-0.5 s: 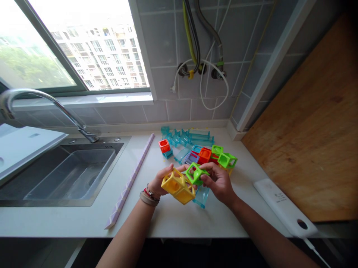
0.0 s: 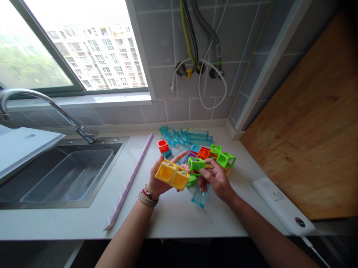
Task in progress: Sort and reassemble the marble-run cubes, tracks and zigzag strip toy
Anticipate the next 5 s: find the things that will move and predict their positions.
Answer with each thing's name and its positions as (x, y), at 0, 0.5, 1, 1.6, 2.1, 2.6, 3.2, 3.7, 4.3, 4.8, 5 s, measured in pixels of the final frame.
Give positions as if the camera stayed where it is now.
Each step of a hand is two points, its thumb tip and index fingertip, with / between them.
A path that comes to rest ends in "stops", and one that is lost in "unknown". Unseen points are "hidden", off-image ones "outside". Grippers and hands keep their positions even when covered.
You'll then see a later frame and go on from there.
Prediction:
green marble-run cube: (196, 166) (197, 160) (197, 162) (204, 159) (199, 165) (194, 167) (179, 182) (165, 195) (160, 185) (145, 197) (145, 197)
yellow marble-run cube: (166, 171) (163, 169) (155, 163) (156, 162) (157, 162) (156, 162) (149, 159) (148, 158) (146, 158) (155, 161) (159, 166)
yellow marble-run cube: (180, 179) (178, 174) (170, 165) (171, 163) (172, 163) (171, 162) (165, 158) (164, 156) (162, 156) (170, 160) (175, 166)
left hand: (163, 154)/(187, 153) (159, 153)/(183, 151) (149, 150)/(170, 145) (149, 150)/(170, 145) (150, 150)/(170, 146) (148, 150)/(169, 146) (142, 150)/(162, 143) (140, 150)/(160, 143) (138, 150)/(157, 143) (147, 151)/(165, 146) (154, 154)/(173, 149)
right hand: (201, 169)/(201, 167) (201, 181)/(196, 159) (195, 184)/(199, 159) (208, 166)/(200, 163) (203, 171)/(197, 167) (200, 173)/(198, 164) (190, 188)/(186, 176) (179, 195)/(174, 190) (176, 189)/(178, 182) (185, 180)/(184, 180) (189, 176)/(190, 169)

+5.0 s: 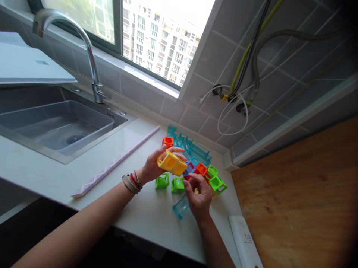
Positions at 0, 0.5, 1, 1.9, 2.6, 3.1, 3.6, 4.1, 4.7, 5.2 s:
yellow marble-run cube: (166, 160) (172, 167) (178, 169) (170, 155) (173, 165) stops
yellow marble-run cube: (178, 167) (183, 176) (190, 178) (166, 192) stops
lilac zigzag strip toy: (120, 161) (120, 161) (120, 161) (120, 161) (120, 161) (120, 161) (120, 161) (120, 161) (120, 161) (123, 153)
left hand: (166, 147)/(183, 151) (172, 154)/(188, 159) (175, 166)/(187, 161) (168, 154)/(169, 152) (171, 160)/(170, 157) (168, 153)/(172, 155) (162, 145)/(168, 155) (165, 147)/(164, 161) (163, 148)/(163, 160) (153, 133)/(153, 130)
right hand: (185, 183)/(188, 176) (181, 185)/(190, 174) (196, 184)/(197, 174) (163, 206)/(170, 185) (164, 199)/(165, 182) (188, 186)/(185, 193) (201, 178)/(191, 185) (209, 176)/(195, 181) (210, 176)/(196, 182) (205, 177)/(192, 186)

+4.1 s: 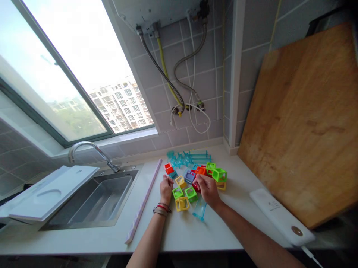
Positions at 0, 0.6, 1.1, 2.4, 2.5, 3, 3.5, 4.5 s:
lilac zigzag strip toy: (145, 199) (145, 199) (148, 195) (139, 161) (149, 162) (163, 169) (164, 175) (180, 153)
left hand: (165, 174)/(173, 184) (164, 175)/(171, 183) (156, 168)/(155, 166) (179, 158)/(189, 150) (181, 153)/(190, 144) (189, 155)/(185, 153) (189, 154)/(185, 158) (181, 151)/(183, 156)
right hand: (198, 176)/(195, 185) (198, 176)/(195, 186) (194, 179)/(192, 190) (200, 146)/(196, 149) (201, 138)/(198, 142) (188, 141)/(194, 153) (189, 142)/(195, 155) (187, 147)/(185, 139)

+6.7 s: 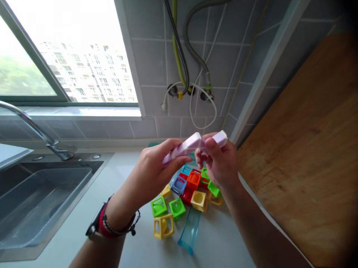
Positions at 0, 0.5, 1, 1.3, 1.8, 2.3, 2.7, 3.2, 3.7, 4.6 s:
lilac zigzag strip toy: (173, 154) (180, 160) (169, 159) (165, 162) (170, 163) (186, 152) (173, 163) (158, 182) (180, 156) (191, 139)
left hand: (190, 159)/(189, 148) (196, 166)/(191, 168) (185, 157)/(183, 148) (182, 161)/(181, 156) (180, 164)/(178, 171) (189, 159)/(195, 143) (185, 167)/(183, 170) (177, 180)/(176, 187) (184, 163)/(183, 156) (191, 151)/(188, 156)
right hand: (208, 139)/(203, 144) (196, 156)/(190, 147) (199, 142)/(200, 133) (190, 158)/(191, 142) (184, 170)/(183, 153) (194, 144)/(193, 152) (184, 165)/(187, 161) (180, 185)/(177, 178) (193, 154)/(194, 159) (201, 138)/(196, 145)

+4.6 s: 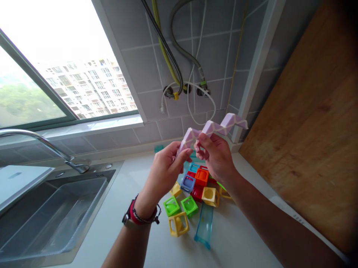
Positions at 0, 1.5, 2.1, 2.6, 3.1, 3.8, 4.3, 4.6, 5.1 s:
lilac zigzag strip toy: (190, 137) (193, 151) (192, 145) (207, 140) (212, 134) (205, 141) (195, 148) (200, 135) (206, 133)
left hand: (192, 149)/(190, 154) (192, 162)/(191, 162) (183, 156)/(184, 148) (180, 147)/(190, 164) (195, 153)/(193, 158) (186, 154)/(193, 172) (187, 157)/(195, 175) (187, 167)/(184, 164) (187, 163)/(184, 174)
right hand: (199, 135)/(197, 142) (194, 157)/(198, 153) (194, 145)/(193, 149) (199, 156)/(192, 144) (197, 141)/(194, 136) (196, 158)/(189, 152) (194, 158)/(192, 159) (194, 141)/(194, 143) (197, 155)/(193, 152)

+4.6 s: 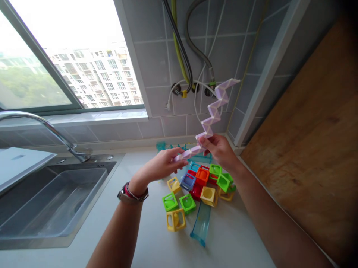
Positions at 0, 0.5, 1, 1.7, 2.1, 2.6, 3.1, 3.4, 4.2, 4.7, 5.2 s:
lilac zigzag strip toy: (206, 135) (213, 133) (229, 129) (235, 140) (235, 125) (225, 134) (239, 117) (240, 110) (244, 126) (246, 124) (249, 128)
left hand: (190, 164)/(187, 162) (192, 161)/(187, 171) (198, 150)/(198, 153) (193, 157)/(194, 180) (174, 133)/(181, 135) (178, 136)/(174, 161) (192, 141)/(195, 142) (203, 149)/(202, 152) (204, 153)/(201, 158) (205, 155)/(204, 156) (204, 158)/(197, 142)
right hand: (200, 140)/(199, 142) (202, 154)/(198, 151) (214, 132)/(211, 132) (210, 168)/(210, 150) (210, 135)/(213, 129) (196, 158)/(202, 137) (204, 141)/(202, 134) (208, 134)/(208, 129) (202, 140)/(200, 137) (201, 144)/(198, 141) (201, 141)/(200, 138)

